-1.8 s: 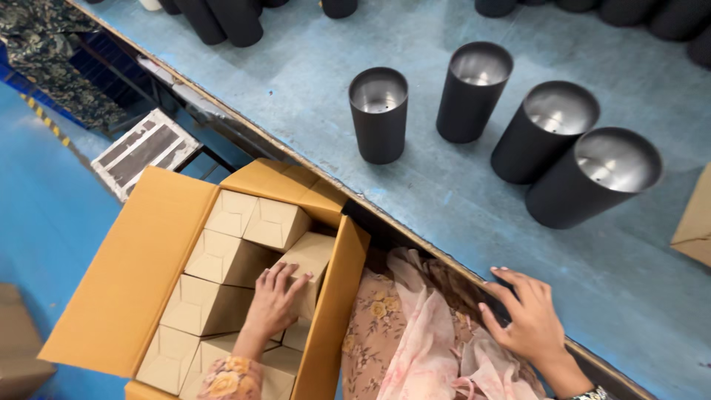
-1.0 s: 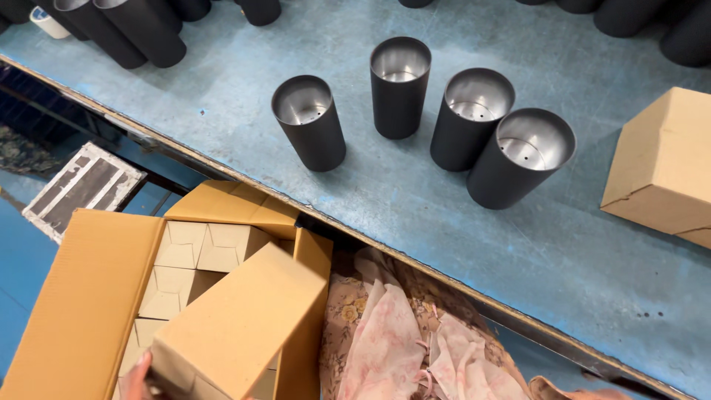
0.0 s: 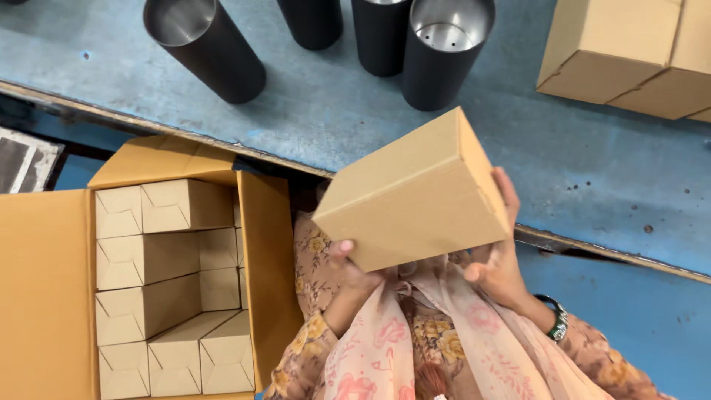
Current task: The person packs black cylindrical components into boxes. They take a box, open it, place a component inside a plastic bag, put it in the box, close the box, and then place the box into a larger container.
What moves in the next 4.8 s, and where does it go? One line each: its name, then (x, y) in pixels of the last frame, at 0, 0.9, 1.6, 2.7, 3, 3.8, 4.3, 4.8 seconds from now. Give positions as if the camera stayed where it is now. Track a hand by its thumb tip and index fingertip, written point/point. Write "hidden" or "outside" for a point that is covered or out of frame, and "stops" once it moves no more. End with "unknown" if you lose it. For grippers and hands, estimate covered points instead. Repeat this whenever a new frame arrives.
small brown cardboard box: (413, 194) (518, 147) (500, 157) (504, 163) (497, 166) (494, 161) (490, 169) (506, 170)
black metal cylinder: hidden hidden hidden (482, 174) (474, 177) (485, 165) (488, 170) (507, 185)
clear plastic bag: hidden hidden hidden hidden hidden (486, 146) (501, 157) (508, 145)
left hand: (351, 244)/(372, 211) (491, 206)/(492, 174) (481, 213)/(454, 180) (452, 213)/(435, 210) (450, 219)/(431, 208) (439, 92)/(439, 107) (423, 98)/(428, 109) (479, 198)/(470, 191)
right hand: (469, 275)/(500, 171) (479, 193)/(566, 146) (520, 226)/(547, 154) (674, 43)/outside (555, 131)/(535, 122) (496, 220)/(512, 165) (484, 230)/(529, 229) (511, 225)/(519, 180)

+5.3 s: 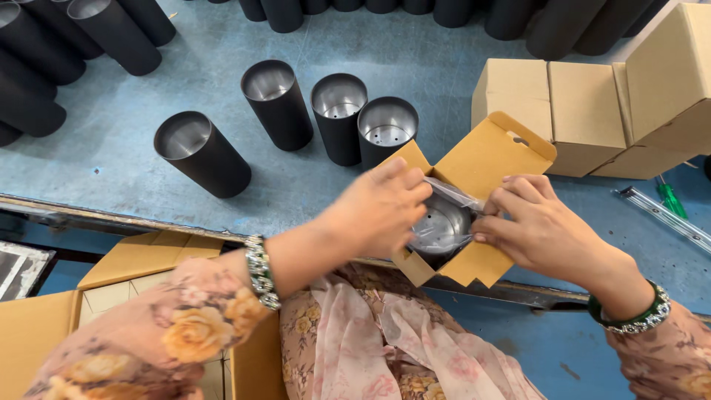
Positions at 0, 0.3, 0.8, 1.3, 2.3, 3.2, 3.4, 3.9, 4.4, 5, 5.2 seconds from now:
small brown cardboard box: (447, 222) (455, 223) (454, 219) (374, 242) (422, 196) (439, 203) (426, 205) (360, 228) (370, 219) (378, 220) (371, 219)
black metal cylinder: (440, 228) (446, 229) (445, 229) (356, 245) (229, 173) (281, 146) (267, 144) stops
clear plastic bag: (450, 206) (466, 216) (458, 218) (345, 231) (382, 178) (400, 164) (395, 171) (374, 239) (361, 227) hidden hidden
left hand: (407, 234)/(403, 212) (403, 245)/(399, 236) (434, 245)/(430, 235) (351, 286)/(364, 271) (227, 245)/(201, 228) (297, 140)/(279, 86) (347, 258)/(348, 114) (369, 239)/(375, 232) (314, 239)/(301, 190) (411, 267)/(401, 224) (400, 272)/(387, 244)
right hand: (484, 242)/(478, 234) (509, 242)/(516, 237) (430, 288)/(425, 259) (376, 279)/(396, 215) (415, 240)/(430, 197) (435, 243)/(450, 214) (420, 251)/(433, 210) (369, 276)/(375, 220) (395, 258)/(407, 201) (466, 160)/(450, 98) (384, 219)/(386, 198)

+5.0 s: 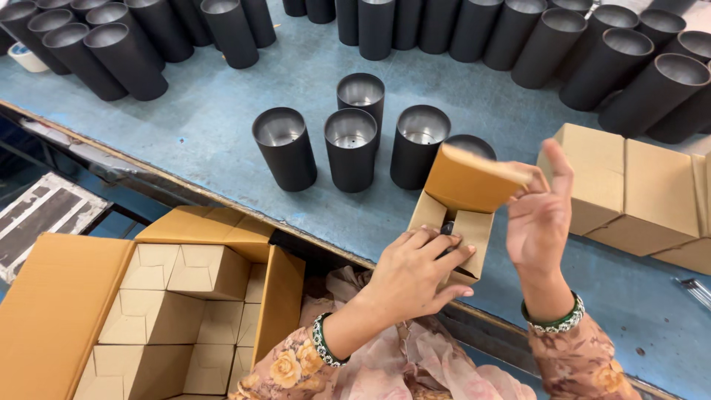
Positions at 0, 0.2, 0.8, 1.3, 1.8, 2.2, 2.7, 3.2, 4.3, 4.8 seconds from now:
small brown cardboard box: (450, 239) (439, 237) (435, 239) (442, 234) (448, 233) (453, 230) (453, 233) (455, 234) outside outside
left hand: (470, 292)/(469, 249) (456, 294)/(452, 264) (429, 305)/(423, 294) (434, 275)/(407, 247) (437, 280)/(424, 252) (437, 276)/(433, 259) (442, 297)/(432, 261) (441, 285)/(429, 262) (250, 257)/(251, 248) (250, 268)/(247, 259)
right hand: (556, 203)/(547, 146) (459, 240)/(466, 220) (444, 270)/(438, 257) (443, 279)/(440, 256) (434, 291)/(442, 261) (437, 289)/(444, 272) (438, 290)/(450, 278) (440, 284)/(461, 263) (702, 206)/outside (673, 178)/outside

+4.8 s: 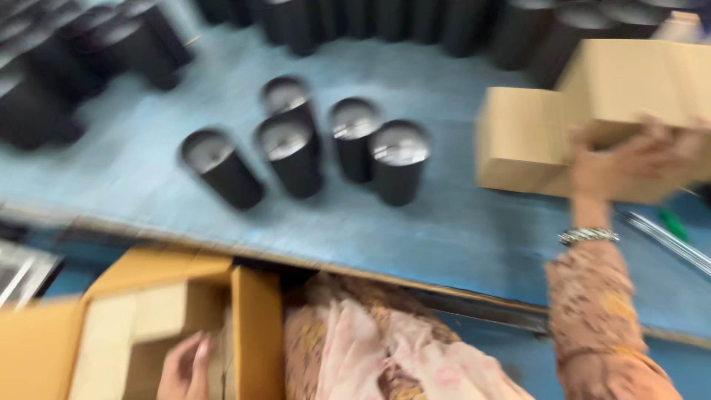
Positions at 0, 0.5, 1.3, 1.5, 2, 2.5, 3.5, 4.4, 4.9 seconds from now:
small brown cardboard box: (622, 94) hidden hidden hidden hidden (546, 123) stops
small brown cardboard box: (176, 311) (176, 311) (137, 350) (125, 386) (292, 331) (419, 229) (401, 238) (412, 237) (407, 242)
left hand: (204, 323)/(200, 314) (161, 337)/(140, 333) (203, 328)/(149, 311) (182, 354)/(112, 364) (252, 339)/(287, 300) (379, 299)/(354, 255) (401, 300)/(386, 275) (399, 303)/(392, 288) (398, 248)/(390, 210)
right hand: (569, 125)/(631, 108) (423, 252)/(447, 220) (373, 281)/(377, 252) (373, 284)/(372, 260) (358, 360)/(348, 266) (420, 269)/(452, 220) (417, 271)/(421, 217) (432, 147)/(435, 132) (421, 253)/(416, 231)

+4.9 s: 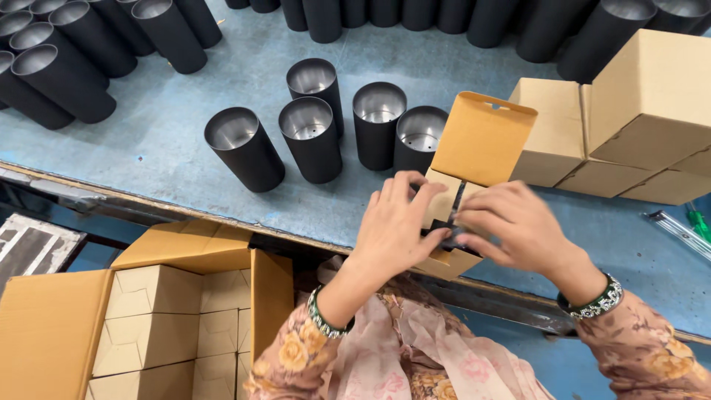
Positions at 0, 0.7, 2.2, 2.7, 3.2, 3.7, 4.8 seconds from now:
small brown cardboard box: (455, 222) (450, 223) (475, 232) (470, 235) (475, 235) (447, 241) (530, 207)
black metal cylinder: (448, 233) (450, 217) (474, 232) (473, 243) (476, 243) (425, 250) (314, 191)
clear plastic bag: hidden (451, 215) (485, 225) (492, 240) (506, 232) (427, 232) (557, 163)
left hand: (442, 229)/(439, 189) (384, 208)/(393, 206) (445, 241)/(441, 232) (477, 245)/(472, 241) (484, 220)/(497, 210) (443, 273)/(441, 254) (322, 201)/(316, 193)
right hand: (464, 237)/(462, 214) (506, 254)/(522, 223) (534, 229)/(533, 225) (524, 242)/(523, 229) (541, 295)/(560, 221) (447, 283)/(460, 221) (505, 244)/(557, 221)

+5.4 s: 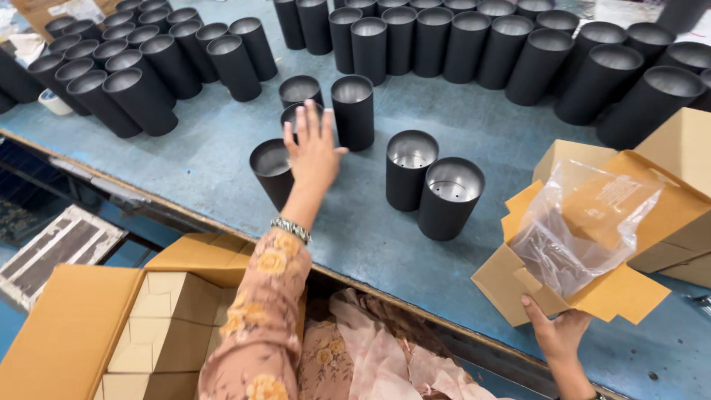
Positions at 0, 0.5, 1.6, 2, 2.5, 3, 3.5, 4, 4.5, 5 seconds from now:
small brown cardboard box: (555, 261) (554, 259) (479, 264) (430, 270) (434, 267) (437, 267) (442, 262) (438, 260) stops
black metal cylinder: (449, 198) (445, 197) (351, 150) stops
clear plastic bag: (578, 226) (580, 222) (479, 230) (441, 280) (424, 266) (434, 282) hidden hidden hidden hidden
left hand: (347, 151)/(333, 109) (454, 212)/(473, 202) (453, 244)/(457, 159) (430, 287)/(435, 282) (363, 194)/(370, 178) (423, 248)/(425, 215) (436, 295)/(442, 277) (425, 287)/(433, 277) (437, 296)/(435, 276) (441, 295)/(430, 264)
right hand: (525, 299)/(573, 278) (524, 298)/(578, 278) (463, 306)/(489, 271) (428, 320)/(464, 263) (444, 304)/(461, 256) (448, 302)/(463, 250) (459, 297)/(485, 240) (458, 303)/(485, 240) (440, 300)/(457, 247) (443, 294)/(448, 260)

